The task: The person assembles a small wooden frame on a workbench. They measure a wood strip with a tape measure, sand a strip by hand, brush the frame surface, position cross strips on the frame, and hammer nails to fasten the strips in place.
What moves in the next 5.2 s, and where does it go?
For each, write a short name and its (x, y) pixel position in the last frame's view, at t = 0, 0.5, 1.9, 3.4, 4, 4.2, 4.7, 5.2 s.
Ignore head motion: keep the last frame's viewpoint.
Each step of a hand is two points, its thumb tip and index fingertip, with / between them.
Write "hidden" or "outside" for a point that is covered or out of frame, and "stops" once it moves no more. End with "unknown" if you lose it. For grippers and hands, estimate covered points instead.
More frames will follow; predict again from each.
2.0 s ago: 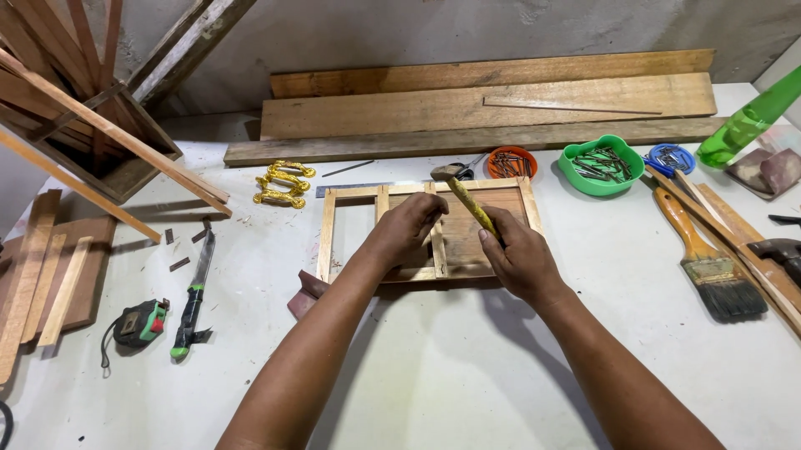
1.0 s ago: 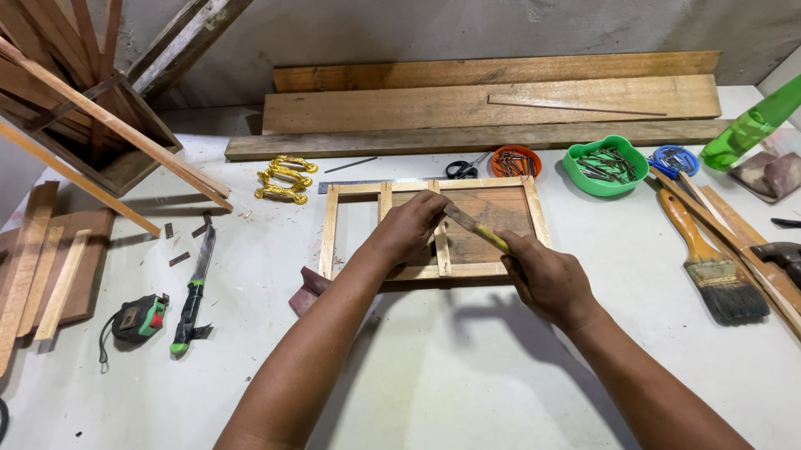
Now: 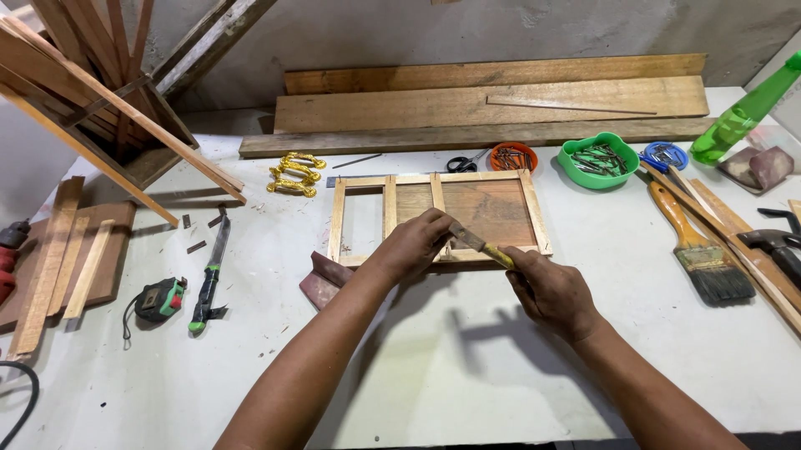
small hammer with yellow and black handle: (503, 259) (503, 265) (496, 267) (494, 210) (524, 212) (557, 215) (619, 237) (614, 244)
thin metal nail punch: hidden hidden hidden (441, 195) (479, 199) (523, 194) (604, 260) (603, 260)
left hand: (453, 235)/(457, 226) (452, 234)/(457, 227) (448, 254)/(451, 238) (450, 182)/(456, 171) (490, 200)/(495, 188) (524, 211)/(529, 191) (617, 232)/(604, 201) (617, 237)/(597, 223)
right hand: (509, 273)/(503, 246) (508, 278)/(502, 251) (504, 282)/(496, 253) (498, 215)/(496, 189) (523, 217)/(526, 199) (559, 218)/(562, 200) (631, 253)/(639, 231) (631, 258)/(638, 240)

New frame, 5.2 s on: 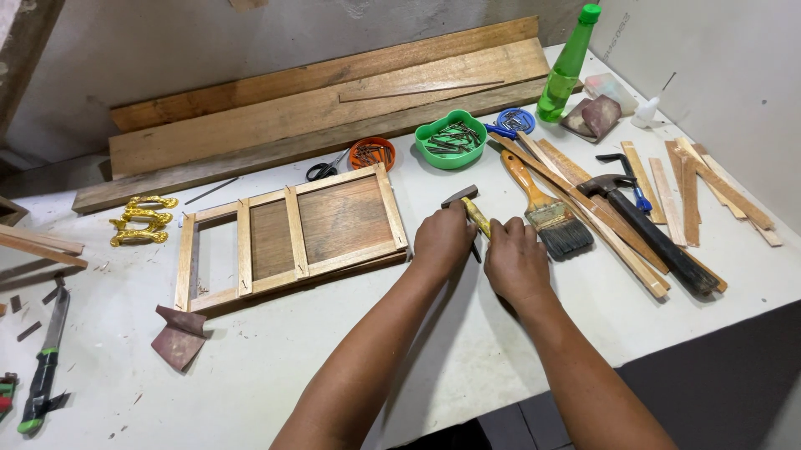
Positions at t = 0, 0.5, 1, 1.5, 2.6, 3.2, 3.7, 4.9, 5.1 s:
small hammer with yellow and black handle: (486, 229) (484, 225) (508, 248) stops
wide paintbrush with orange wooden handle: (542, 204) (542, 204) (542, 204) (542, 204) (542, 204) (542, 204) (542, 204) (510, 195) (451, 189)
thin metal nail punch: (474, 249) (482, 243) (489, 237) stops
left hand: (475, 227)/(459, 216) (459, 227)/(460, 202) (334, 271)/(330, 236) (302, 283)/(301, 265) (191, 329)/(188, 303) (208, 312)/(204, 280) (389, 256)/(395, 228) (510, 213)/(509, 186) (456, 201)/(453, 168)
right hand: (491, 245)/(495, 225) (472, 243)/(470, 216) (347, 278)/(341, 252) (317, 283)/(315, 266) (193, 338)/(186, 315) (213, 318)/(204, 293) (396, 261)/(393, 238) (509, 222)/(520, 183) (455, 212)/(460, 180)

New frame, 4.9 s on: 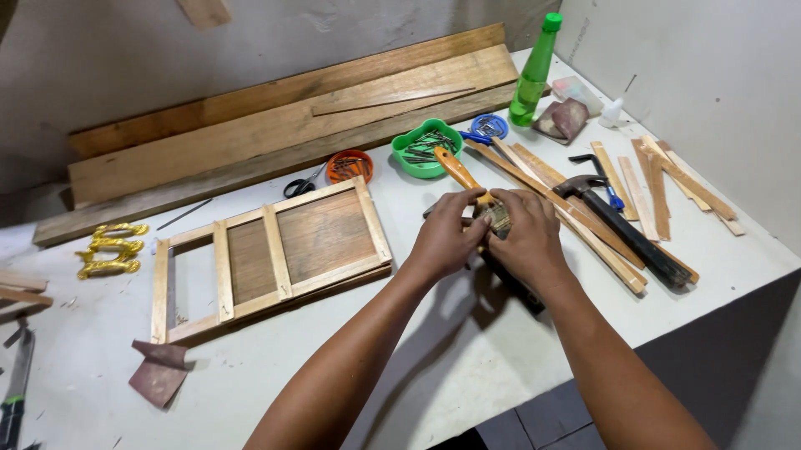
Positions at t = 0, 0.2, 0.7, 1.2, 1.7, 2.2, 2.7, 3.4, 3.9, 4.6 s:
wide paintbrush with orange wooden handle: (486, 204) (426, 202) (297, 212) (286, 225) (277, 211) (286, 222) (286, 231) (267, 202) (294, 229) (274, 228)
left hand: (487, 223)/(484, 196) (432, 216)/(427, 181) (297, 240)/(284, 206) (283, 290)/(258, 247) (292, 291)/(252, 244) (283, 305)/(260, 245) (293, 313)/(254, 249) (292, 302)/(253, 250) (295, 315)/(254, 251) (292, 312)/(253, 252)
right hand: (486, 232)/(495, 192) (431, 225)/(435, 193) (316, 235)/(318, 211) (292, 239)/(286, 217) (288, 225)/(277, 204) (291, 238)/(288, 218) (296, 250)/(289, 227) (272, 208)/(263, 192) (302, 245)/(296, 224) (296, 242)/(278, 218)

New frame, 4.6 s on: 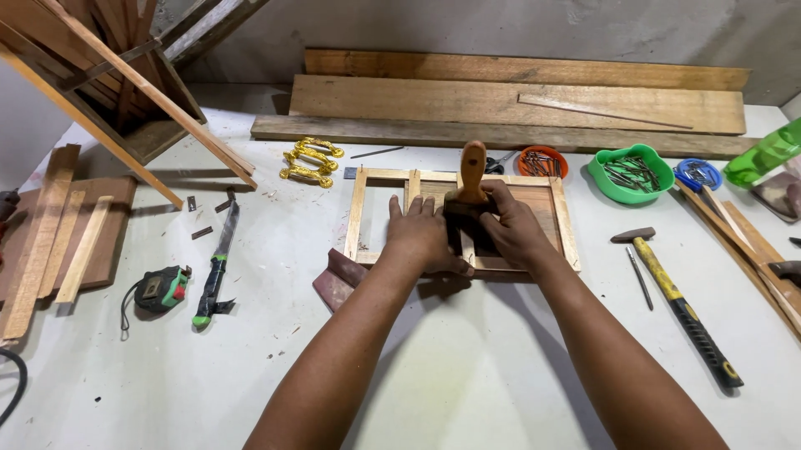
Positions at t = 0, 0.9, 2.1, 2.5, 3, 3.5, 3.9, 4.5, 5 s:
wide paintbrush with orange wooden handle: (469, 196) (479, 191) (689, 273) (733, 280) (742, 287) stops
left hand: (469, 282)/(439, 211) (471, 279)/(441, 204) (686, 297)/(662, 262) (737, 306)/(709, 277) (725, 308)/(714, 267) (586, 269)/(594, 233) (540, 272)/(533, 261) (624, 281)/(631, 251) (768, 317)/(783, 289)
right hand: (484, 216)/(478, 188) (490, 210)/(489, 183) (711, 291)/(708, 263) (740, 291)/(740, 273) (733, 290)/(742, 267) (593, 272)/(594, 242) (551, 280)/(549, 258) (631, 286)/(636, 261) (777, 320)/(787, 296)

